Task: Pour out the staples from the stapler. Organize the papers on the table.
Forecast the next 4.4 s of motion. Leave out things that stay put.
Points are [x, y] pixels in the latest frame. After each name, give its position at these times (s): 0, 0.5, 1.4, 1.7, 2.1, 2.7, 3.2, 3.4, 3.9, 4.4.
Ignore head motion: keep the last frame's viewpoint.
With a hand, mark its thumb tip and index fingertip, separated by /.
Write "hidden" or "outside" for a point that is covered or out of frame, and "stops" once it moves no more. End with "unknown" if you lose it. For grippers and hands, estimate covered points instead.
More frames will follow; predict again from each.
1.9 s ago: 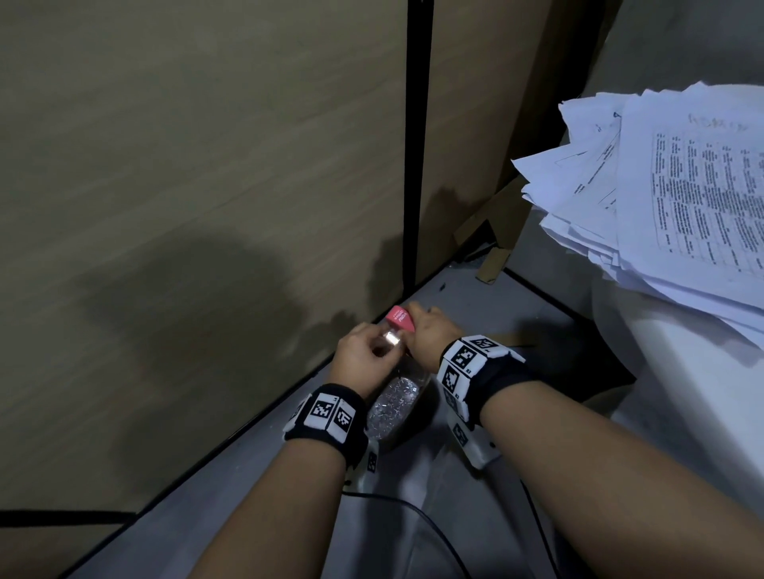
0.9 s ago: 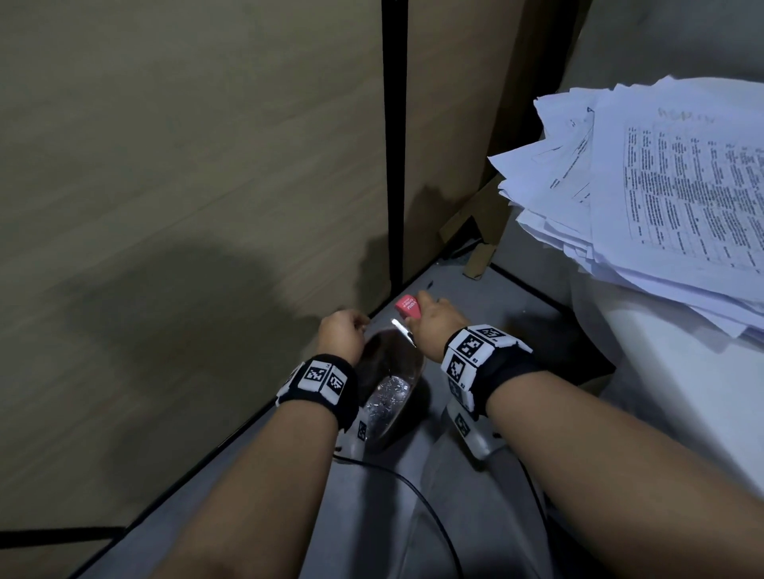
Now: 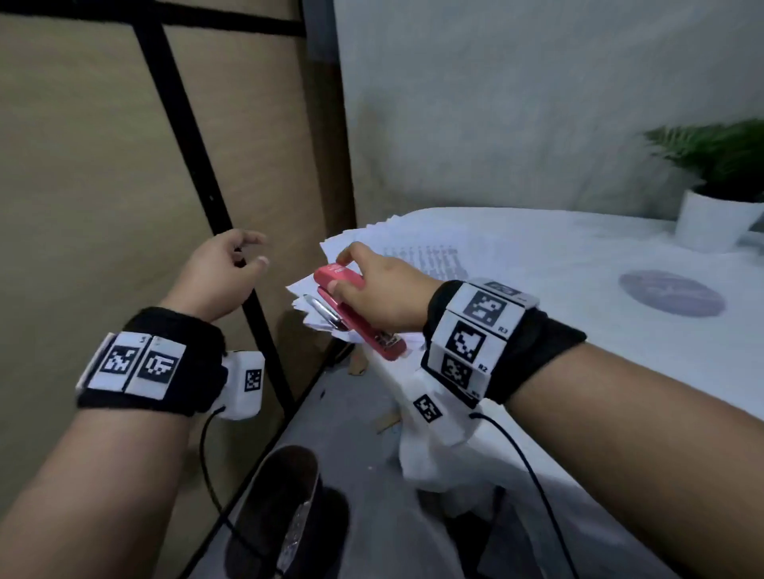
pink stapler: [356, 313] [724, 289] outside stops
large messy stack of printed papers: [412, 260] [412, 260] [419, 291] [424, 289] [430, 287] [490, 181] outside outside outside outside
left hand: [265, 257]/[267, 241] [410, 259]/[401, 248] [387, 265]/[355, 256] [369, 266]/[350, 275] [376, 276]/[342, 275] [420, 178]/[410, 169] [594, 147]/[578, 123] [664, 107]/[604, 94] [660, 28]/[594, 47] [702, 60]/[634, 54]
right hand: [331, 278]/[340, 264] [713, 261]/[724, 261] [543, 251]/[568, 268] [479, 256]/[496, 268] [470, 271]/[501, 268] [512, 216]/[533, 198] outside outside outside outside

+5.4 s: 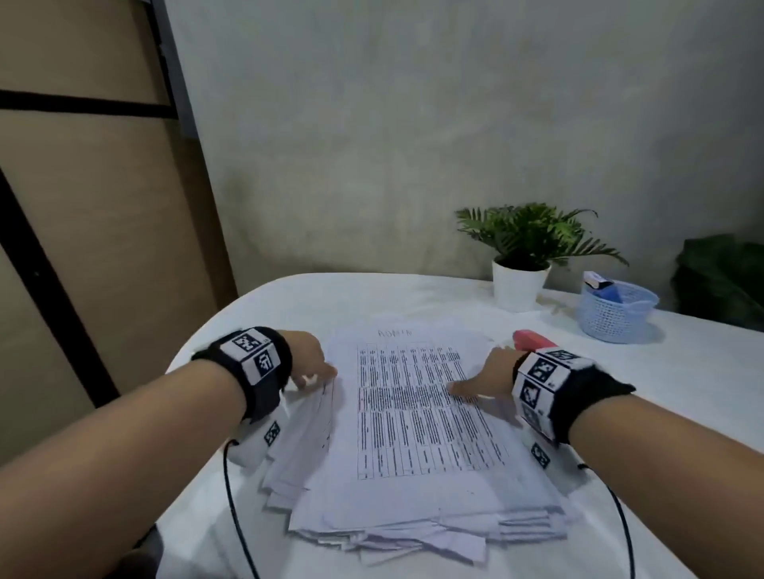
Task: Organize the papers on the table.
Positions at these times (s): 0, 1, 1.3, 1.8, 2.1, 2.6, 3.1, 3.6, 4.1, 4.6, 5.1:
pink stapler: [534, 341] [534, 341] [534, 341] [534, 341] [534, 341] [534, 341] [534, 341] [534, 341] [534, 341] [534, 356] [585, 177]
paper set marked ADMIN: [415, 404] [456, 384] [462, 353] [456, 348] [453, 321] [413, 311] [427, 209] [431, 259] [421, 271] [429, 272] [431, 269]
left hand: [338, 368]/[316, 374] [352, 376]/[333, 379] [333, 335]/[332, 325] [326, 337]/[307, 308] [312, 352]/[308, 325] [343, 276]/[354, 283] [342, 201]/[343, 195] [351, 188]/[342, 185] [344, 214]/[340, 208] [359, 206]/[367, 205] [372, 207]/[378, 202]
right hand: [442, 387]/[493, 391] [492, 358]/[515, 337] [502, 325]/[503, 318] [512, 319]/[514, 325] [505, 311]/[508, 320] [460, 309]/[457, 295] [477, 224]/[537, 160] [501, 210]/[506, 203] [489, 259]/[501, 222] [517, 345]/[541, 357] [554, 165]/[585, 154]

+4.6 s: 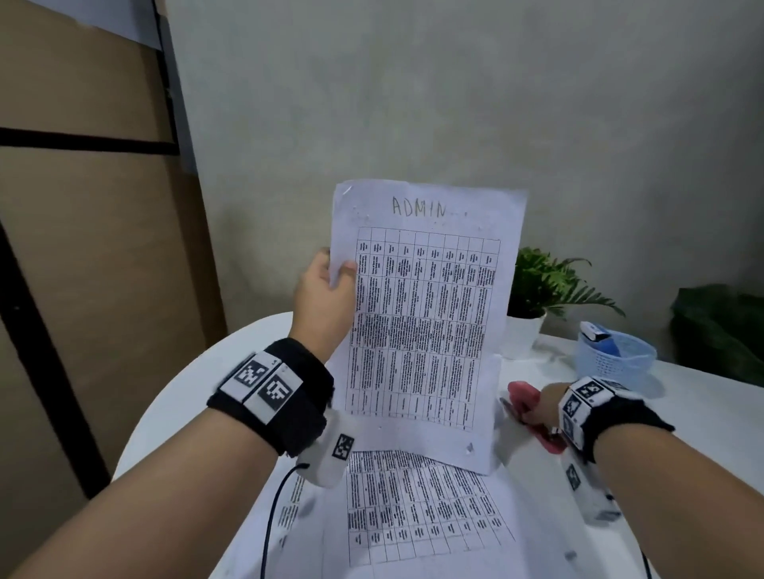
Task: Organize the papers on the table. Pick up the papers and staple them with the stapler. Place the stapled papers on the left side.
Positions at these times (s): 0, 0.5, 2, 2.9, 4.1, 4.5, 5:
pink stapler: [531, 412] [581, 233] [515, 279] hidden hidden [535, 422] [535, 422]
paper set marked ADMIN: [420, 328] [422, 326] [292, 363] [160, 431] stops
set of sheets with printed tables: hidden hidden [414, 463] [401, 464] [416, 432] [411, 361] [400, 322]
left hand: [350, 257]/[357, 257] [363, 259]/[369, 254] [240, 268]/[245, 262] [308, 386]/[298, 402] [337, 367]/[344, 341] [346, 305]/[340, 279] [327, 242]/[309, 227]
right hand: [514, 400]/[538, 413] [547, 224]/[577, 212] [493, 242]/[494, 273] [439, 427]/[483, 395] [445, 391]/[471, 389] [472, 315]/[491, 287] [480, 255]/[504, 245]

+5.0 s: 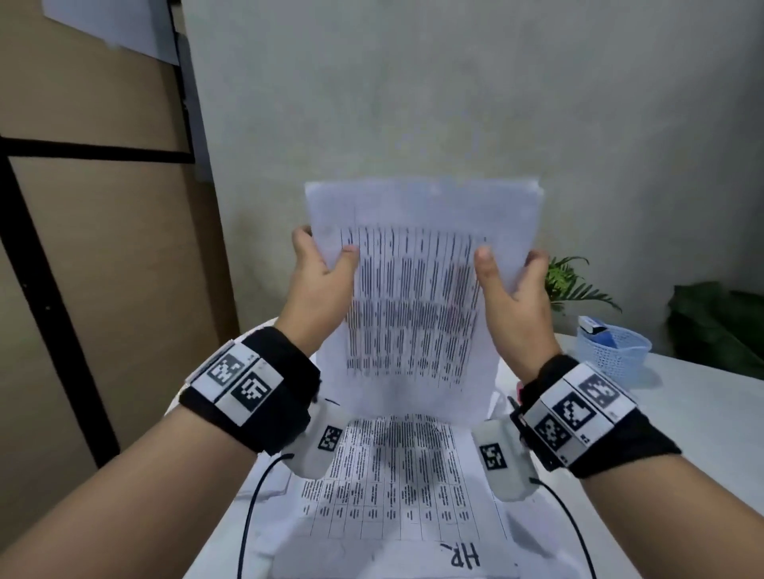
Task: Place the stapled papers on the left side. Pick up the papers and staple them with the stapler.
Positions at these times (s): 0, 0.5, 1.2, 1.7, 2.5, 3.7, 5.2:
pink stapler: [536, 405] [536, 405] [518, 275] [465, 124] [510, 122] [533, 420] [533, 420]
set of sheets with printed tables: [414, 304] [411, 304] [409, 291] [409, 296] [386, 300] [193, 405] [193, 405]
paper set marked HR: [392, 478] [392, 478] [392, 478] [392, 478] [392, 478] [392, 478] [402, 362]
left hand: [346, 239]/[328, 226] [351, 251]/[346, 248] [356, 247]/[361, 242] [380, 246]/[394, 244] [340, 237]/[353, 232] [261, 344]/[252, 340] [348, 333]/[350, 311]
right hand: [483, 249]/[504, 241] [517, 374]/[526, 354] [503, 275]/[520, 252] [432, 92]/[442, 104] [496, 76]/[487, 98] [460, 370]/[505, 386] [466, 352]/[498, 351]

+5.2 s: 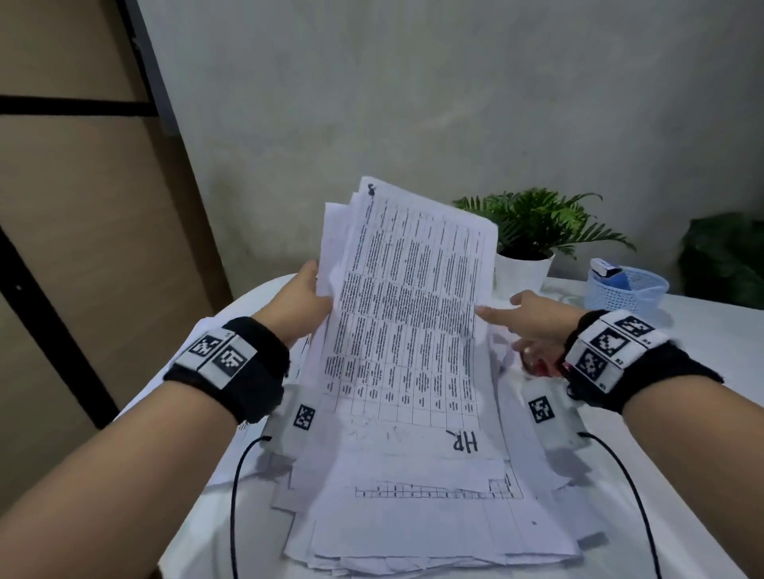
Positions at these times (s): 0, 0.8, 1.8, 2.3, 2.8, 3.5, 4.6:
pink stapler: [540, 365] [540, 365] [540, 365] [551, 342] [590, 55] [465, 32] [547, 360]
paper set marked HR: [403, 320] [429, 196] [431, 258] [435, 255] [434, 257] [433, 249] [242, 371]
left hand: [343, 293]/[343, 269] [349, 227]/[333, 169] [347, 198]/[348, 199] [361, 194]/[366, 191] [367, 196]/[365, 186] [383, 211]/[390, 213] [194, 295]/[190, 296]
right hand: [473, 305]/[506, 301] [507, 152]/[514, 144] [529, 323]/[527, 297] [535, 328]/[546, 343] outside/[546, 34] outside/[418, 71] [522, 329]/[538, 344]

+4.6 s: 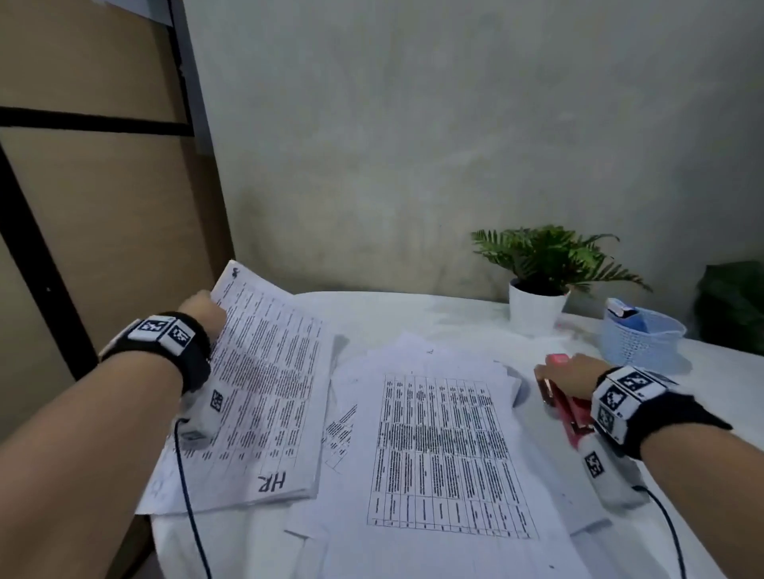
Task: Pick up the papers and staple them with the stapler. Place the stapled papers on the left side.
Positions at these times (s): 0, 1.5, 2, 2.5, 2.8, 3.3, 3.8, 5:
pink stapler: [566, 400] hidden hidden [589, 418] [589, 418] [589, 418] [589, 418] outside
paper set marked HR: [257, 388] [215, 415] stops
set of sheets with printed tables: [442, 448] [432, 397] [487, 390] [478, 394] [470, 350] [474, 263] [462, 292] [491, 287]
left hand: [218, 311]/[213, 311] [385, 359]/[379, 332] [367, 391]/[333, 413] [356, 379]/[350, 378] [372, 310]/[379, 306] [384, 252]/[373, 232] [382, 266]/[377, 258] [415, 255]/[427, 252]
right hand: [538, 366]/[553, 382] [474, 371]/[518, 383] [524, 338]/[520, 332] [517, 351]/[520, 354] [516, 314]/[511, 313] [530, 243]/[544, 232] [526, 349]/[533, 317] outside

